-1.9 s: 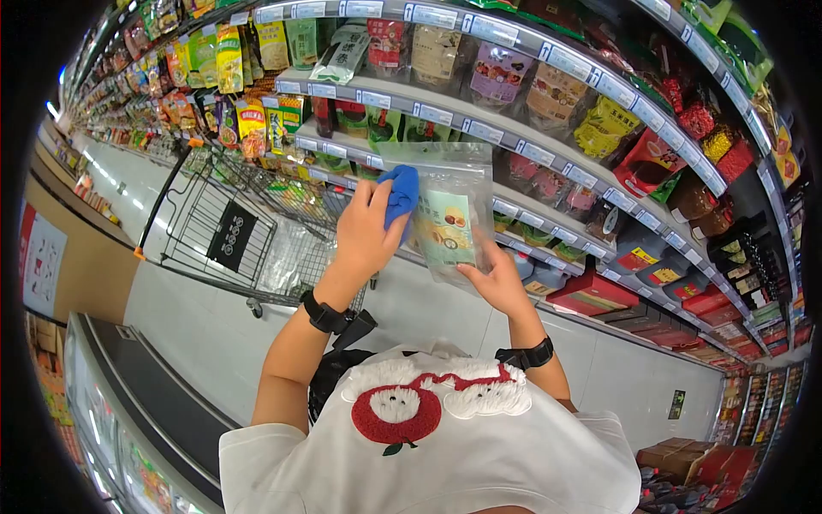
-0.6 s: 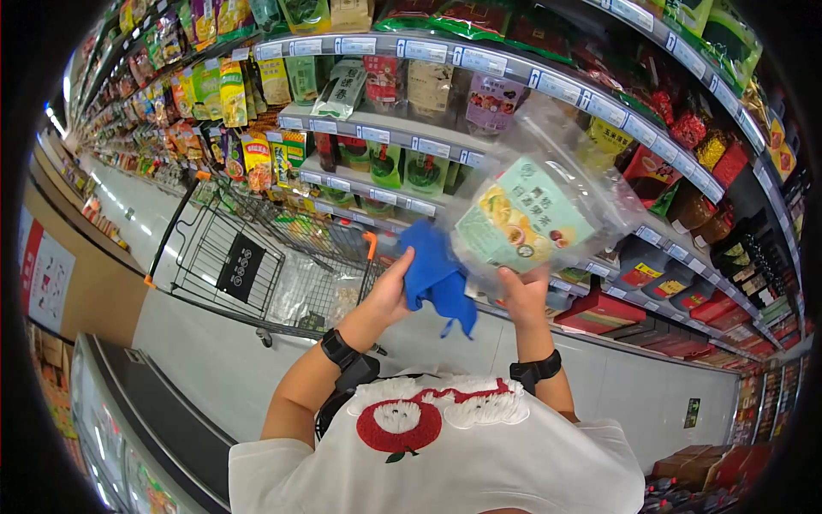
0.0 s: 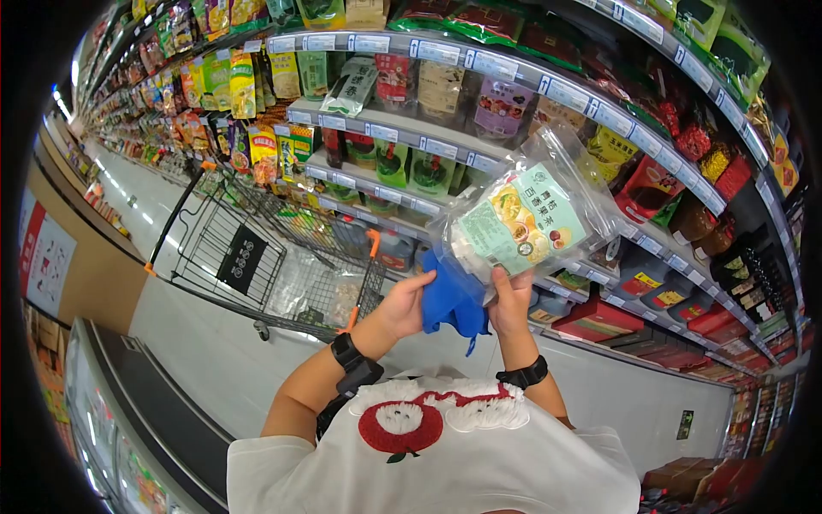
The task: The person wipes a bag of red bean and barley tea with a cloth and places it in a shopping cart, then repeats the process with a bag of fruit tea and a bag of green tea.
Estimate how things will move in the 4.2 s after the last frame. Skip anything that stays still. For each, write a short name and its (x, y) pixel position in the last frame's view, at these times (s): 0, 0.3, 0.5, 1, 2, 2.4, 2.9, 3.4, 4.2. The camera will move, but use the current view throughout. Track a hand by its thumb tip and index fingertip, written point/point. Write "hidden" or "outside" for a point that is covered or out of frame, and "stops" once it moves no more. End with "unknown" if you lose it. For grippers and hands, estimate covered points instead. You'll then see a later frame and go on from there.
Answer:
blue cloth: (452, 298) (430, 279) (438, 288) (441, 312) (402, 299) (396, 288) (378, 266) (404, 283) (430, 294)
clear fruit tea bag with mint label: (527, 216) (529, 222) (527, 227) (518, 230) (455, 268) (451, 277) (441, 292) (457, 260) (447, 260)
left hand: (432, 271)/(458, 270) (411, 256)/(438, 252) (418, 264)/(444, 263) (433, 287)/(450, 282) (409, 275)/(422, 260) (406, 264)/(412, 253) (385, 246)/(391, 238) (398, 251)/(403, 251) (444, 288)/(437, 265)
right hand: (496, 269)/(515, 242) (496, 278)/(518, 246) (495, 278)/(515, 248) (499, 277)/(516, 249) (480, 314)/(474, 275) (480, 319)/(473, 284) (470, 327)/(461, 294) (467, 307)/(481, 273) (449, 321)/(461, 278)

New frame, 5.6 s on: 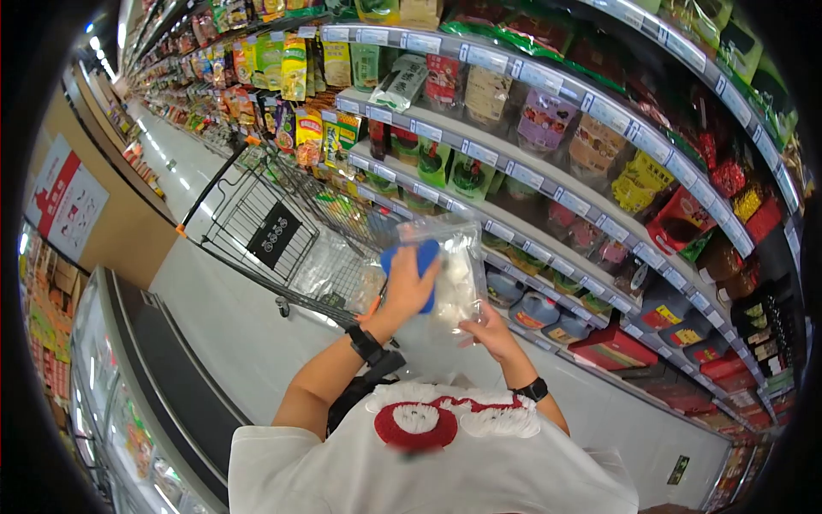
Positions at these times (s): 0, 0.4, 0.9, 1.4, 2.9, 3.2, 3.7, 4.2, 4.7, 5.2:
blue cloth: (414, 270) (457, 304) (417, 309) (368, 312) (332, 282) (348, 284) (364, 291) (353, 285) (336, 298) (380, 261)
clear fruit tea bag with mint label: (447, 279) (454, 276) (439, 312) (390, 266) (350, 263) (354, 265) (363, 270) (347, 255) stops
left hand: (434, 262)/(419, 249) (483, 313)/(476, 294) (437, 301)/(423, 288) (371, 302)/(361, 294) (338, 274)/(329, 276) (347, 277)/(341, 281) (364, 287)/(358, 290) (379, 282)/(369, 271) (367, 300)/(367, 285) (401, 262)/(391, 245)
right hand: (464, 323)/(466, 297) (471, 327)/(472, 305) (457, 347)/(454, 328) (409, 313)/(413, 285) (379, 274)/(380, 275) (376, 267)/(380, 268) (381, 267)/(380, 260) (380, 255)/(377, 250) (443, 311)/(442, 308) (512, 325)/(511, 327)

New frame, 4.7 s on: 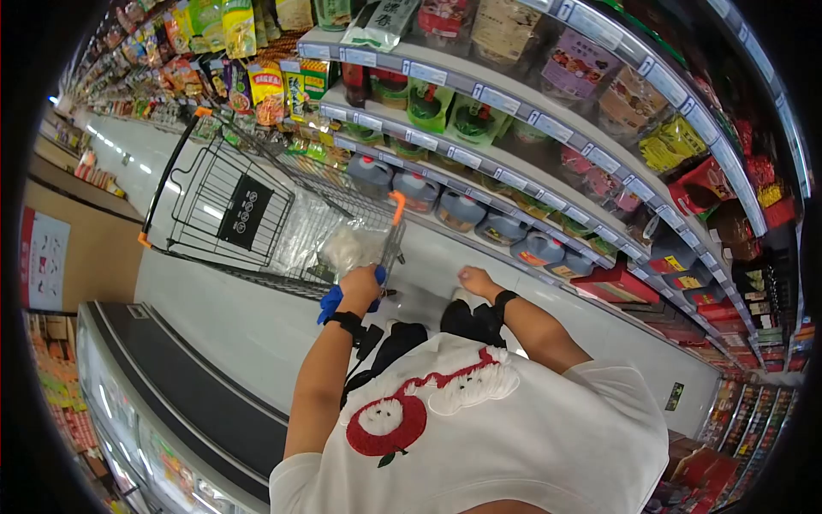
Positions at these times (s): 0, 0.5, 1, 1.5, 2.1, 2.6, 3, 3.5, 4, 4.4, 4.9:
blue cloth: (344, 294) (387, 242) (465, 187) (459, 157) (461, 158) (477, 169) (505, 220) (580, 212) (601, 200) (622, 217) (605, 214)
light green bag of green tea: (474, 121) (474, 121) (474, 121) (474, 121) (485, 141) (510, 163) (548, 198) (581, 232) (602, 239) (612, 233) (615, 233)
wire shopping cart with orange corners: (280, 225) (273, 217) (266, 209) stops
left hand: (380, 289)/(376, 270) (412, 238)/(397, 220) (477, 168)/(461, 144) (474, 139)/(448, 116) (473, 138)/(462, 124) (488, 154)/(487, 151) (521, 216)/(518, 213) (588, 203)/(576, 186) (609, 197)/(603, 180) (616, 240)/(629, 207) (601, 223)/(603, 199)
right hand: (461, 280)/(459, 276) (530, 281)/(528, 282) (527, 218)/(523, 218) (501, 147)/(502, 145) (507, 138)/(506, 135) (533, 157)/(531, 154) (568, 206)/(551, 201) (588, 256)/(581, 229) (605, 271)/(604, 233) (610, 266)/(615, 230) (611, 263)/(619, 229)

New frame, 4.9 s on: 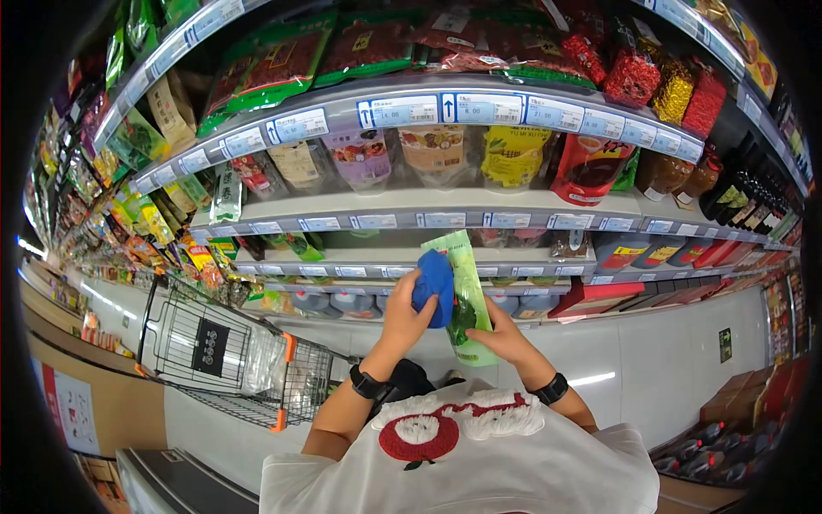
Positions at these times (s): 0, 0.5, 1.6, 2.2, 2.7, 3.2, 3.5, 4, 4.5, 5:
blue cloth: (435, 287) (431, 270) (459, 266) (465, 280) (428, 283) (425, 281) (448, 292) (465, 324) (444, 300) (457, 316)
light green bag of green tea: (462, 298) (469, 301) (481, 310) (500, 278) (483, 291) (468, 280) (486, 302) (510, 289) (475, 310) (442, 319)
left hand: (435, 298)/(424, 273) (433, 282)/(421, 260) (457, 282)/(453, 256) (462, 295)/(454, 267) (446, 295)/(442, 269) (449, 291)/(436, 269) (467, 309)/(454, 280) (468, 320)/(469, 323) (445, 315)/(446, 295) (444, 323)/(446, 302)
right hand: (467, 334)/(467, 290) (477, 336)/(471, 291) (477, 335)/(470, 298) (494, 325)/(498, 283) (500, 334)/(489, 293) (471, 329)/(493, 277) (464, 345)/(486, 280) (486, 338)/(509, 272) (459, 349)/(477, 288) (448, 361)/(467, 290)

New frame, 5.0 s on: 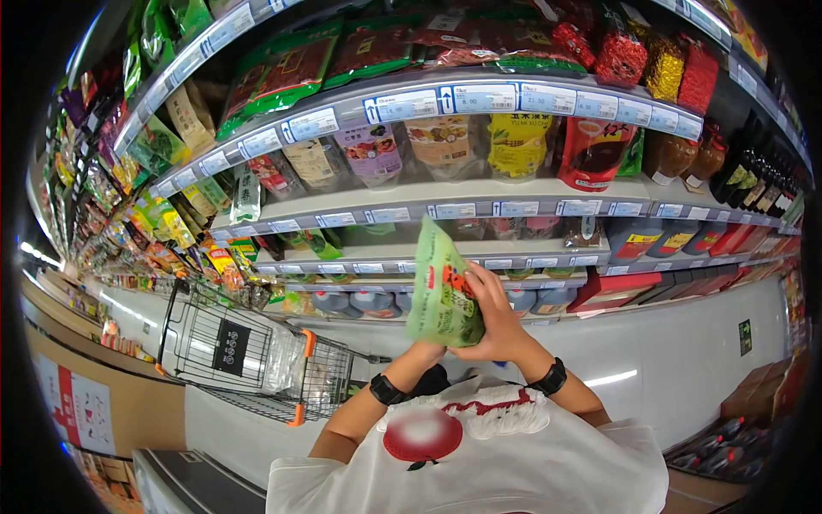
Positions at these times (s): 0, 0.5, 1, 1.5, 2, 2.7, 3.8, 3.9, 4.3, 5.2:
blue cloth: (467, 300) (479, 316) (459, 271) (490, 310) (399, 297) (332, 362) (304, 375) (290, 365) (284, 360) (296, 385)
light green bag of green tea: (444, 290) (510, 260) (495, 290) (512, 273) (433, 308) (352, 312) (317, 355) (312, 371) (309, 374) (303, 342)
left hand: (455, 309)/(458, 289) (477, 328)/(479, 317) (465, 278)/(465, 273) (484, 323)/(488, 312) (402, 309)/(403, 303) (332, 382)/(331, 365) (308, 386)/(298, 370) (295, 376)/(287, 359) (286, 368)/(281, 354) (305, 414)/(302, 400)
right hand: (457, 342)/(473, 269) (492, 295)/(517, 242) (492, 328)/(496, 269) (504, 300)/(513, 259) (433, 341)/(435, 280) (360, 331)/(354, 319) (323, 369)/(326, 353) (317, 383)/(319, 368) (314, 389)/(315, 377) (316, 333)/(301, 329)

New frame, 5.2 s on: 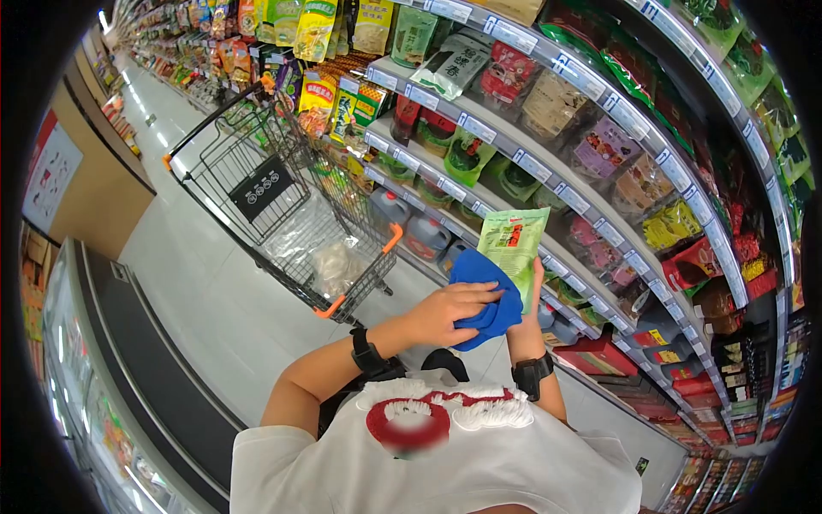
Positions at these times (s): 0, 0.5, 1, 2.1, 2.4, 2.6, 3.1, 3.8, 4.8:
blue cloth: (485, 296) (473, 285) (473, 266) (336, 286) (331, 291) (328, 292) (325, 275) (385, 412) (436, 358)
light green bag of green tea: (510, 257) (482, 266) (479, 280) (363, 249) (344, 256) (346, 265) (351, 242) (375, 242) (375, 242)
left hand: (473, 330)/(482, 314) (472, 310)/(476, 284) (469, 281)/(472, 256) (339, 260)/(334, 264) (328, 262)/(320, 268) (332, 272)/(325, 277) (330, 264)/(320, 267) (270, 446)/(273, 435) (388, 358)/(447, 257)
right hand: (539, 259)/(504, 242) (505, 274)/(481, 262) (492, 283)/(480, 265) (384, 235)/(376, 237) (352, 232)/(350, 239) (347, 241)/(346, 247) (345, 259)/(350, 259) (577, 305)/(597, 329) (526, 309)/(533, 296)

